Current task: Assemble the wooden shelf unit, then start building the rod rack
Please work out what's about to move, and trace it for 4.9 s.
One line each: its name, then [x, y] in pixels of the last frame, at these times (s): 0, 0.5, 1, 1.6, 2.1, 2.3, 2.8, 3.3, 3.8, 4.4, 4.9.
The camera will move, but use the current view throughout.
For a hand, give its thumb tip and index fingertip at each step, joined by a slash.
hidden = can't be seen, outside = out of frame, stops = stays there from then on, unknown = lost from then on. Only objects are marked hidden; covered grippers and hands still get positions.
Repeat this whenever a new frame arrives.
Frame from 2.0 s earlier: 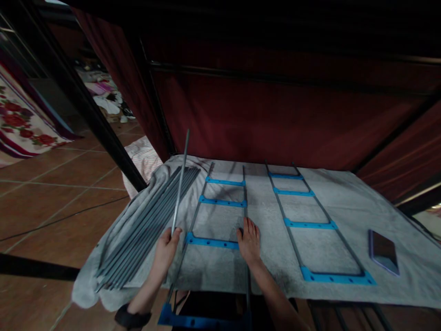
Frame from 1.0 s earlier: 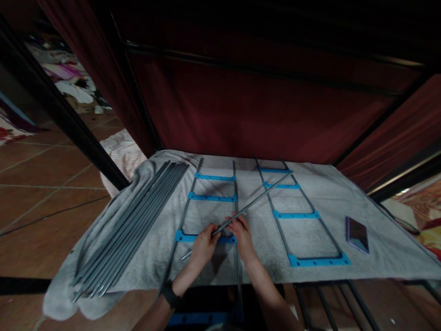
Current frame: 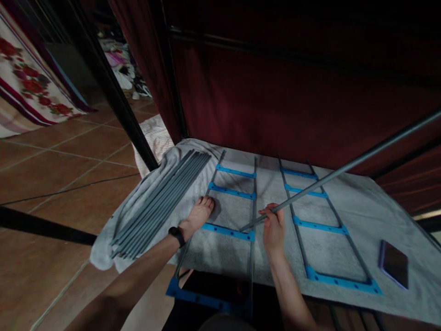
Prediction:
grey metal rod: [306, 191] [309, 196] [307, 161] [301, 145] [303, 147] [304, 145] [299, 133] [290, 126] [289, 127] [291, 130] [274, 126]
left hand: [209, 207]/[214, 205] [209, 209]/[215, 206] [208, 207]/[214, 204] [208, 207]/[213, 205] [208, 207]/[213, 204] [209, 207]/[213, 204] [209, 207]/[214, 204] [210, 207]/[215, 204] [210, 208]/[215, 204] [208, 207]/[213, 204] [202, 203]/[203, 197]
right hand: [269, 211]/[270, 207] [268, 205]/[268, 216] [268, 176]/[270, 189] [265, 169]/[265, 181] [263, 171]/[264, 184] [261, 172]/[263, 184] [259, 171]/[261, 182] [254, 171]/[257, 181] [255, 171]/[258, 181] [257, 191]/[256, 190] [250, 228]/[251, 221]

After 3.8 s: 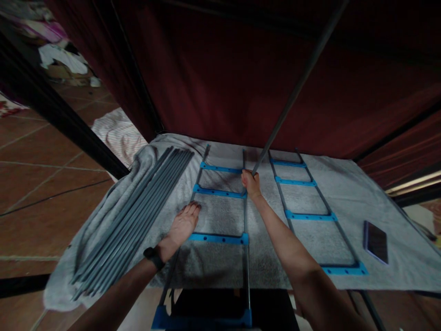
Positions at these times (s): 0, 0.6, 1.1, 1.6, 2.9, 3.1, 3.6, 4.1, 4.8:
grey metal rod: [281, 120] [285, 124] [265, 114] stops
grey metal rod: hidden hidden hidden hidden [160, 210] [160, 212] [167, 190] [334, 263] [356, 225]
ladder-like rack side frame with blue crossbars: [216, 224] [216, 224] [213, 224] [198, 225] [203, 226] stops
left hand: [196, 216]/[202, 209] [194, 215]/[200, 210] [187, 212]/[188, 204] [170, 214]/[172, 206] [168, 208]/[160, 207] [168, 211]/[167, 212] [193, 257]/[191, 269] [269, 264]/[276, 260] [252, 246]/[253, 235]
right hand: [243, 171]/[247, 181] [247, 192]/[246, 190] [243, 231]/[243, 223] [226, 234]/[229, 224] [235, 231]/[235, 224] [236, 231]/[235, 224] [244, 233]/[239, 226] [282, 274]/[273, 257] [278, 245]/[274, 239]

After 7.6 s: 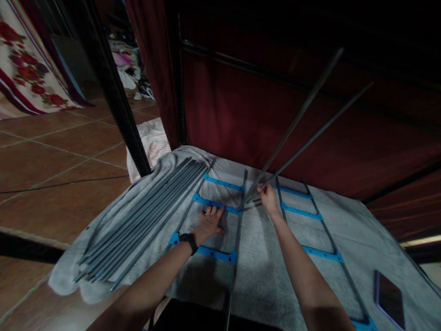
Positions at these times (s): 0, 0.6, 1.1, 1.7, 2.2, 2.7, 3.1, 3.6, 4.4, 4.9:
grey metal rod: [303, 149] [318, 141] [314, 148] [307, 144] [302, 137] [298, 133] [289, 129] [277, 127] stops
right hand: [258, 188]/[260, 187] [259, 182]/[261, 180] [259, 178]/[260, 177] [255, 176]/[256, 176] [252, 174]/[254, 174] [251, 174]/[254, 174] stops

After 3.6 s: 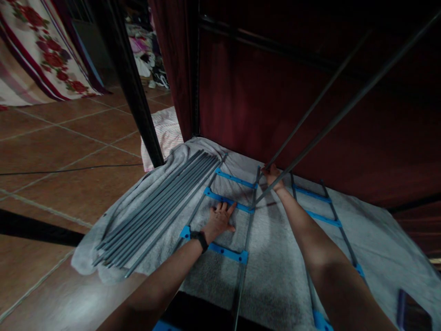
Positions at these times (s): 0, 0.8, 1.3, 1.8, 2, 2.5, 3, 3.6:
right hand: [262, 169]/[265, 168] [264, 170]/[267, 170] [263, 170]/[267, 169] [263, 170]/[267, 168] [263, 170]/[267, 168] [264, 170]/[267, 169] [266, 158]/[264, 165] unknown

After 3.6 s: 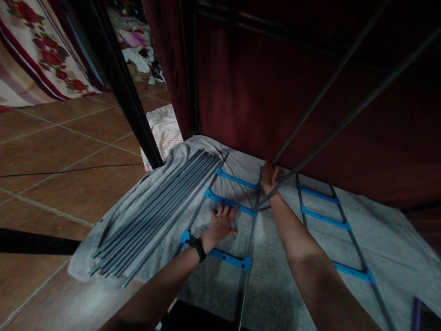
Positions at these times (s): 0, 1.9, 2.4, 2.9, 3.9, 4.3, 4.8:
grey metal rod: hidden [313, 113] hidden hidden [296, 125] stops
ladder-like rack side frame with blue crossbars: [339, 255] [339, 255] [339, 255] [339, 255] [341, 259] [340, 283] [318, 283]

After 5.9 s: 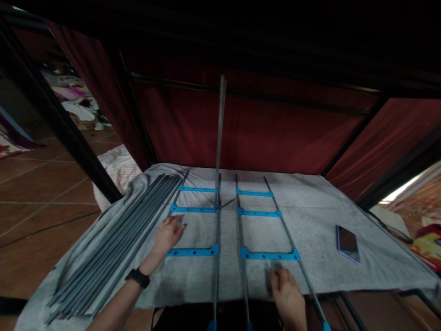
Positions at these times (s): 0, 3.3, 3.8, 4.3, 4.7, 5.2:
grey metal rod: [218, 150] [218, 150] [218, 150] [218, 150] [224, 215] [225, 214]
ladder-like rack side frame with blue crossbars: [189, 237] hidden hidden [148, 221] stops
ladder-like rack side frame with blue crossbars: [267, 242] [306, 225] [311, 231] [312, 232] [313, 230] [314, 227]

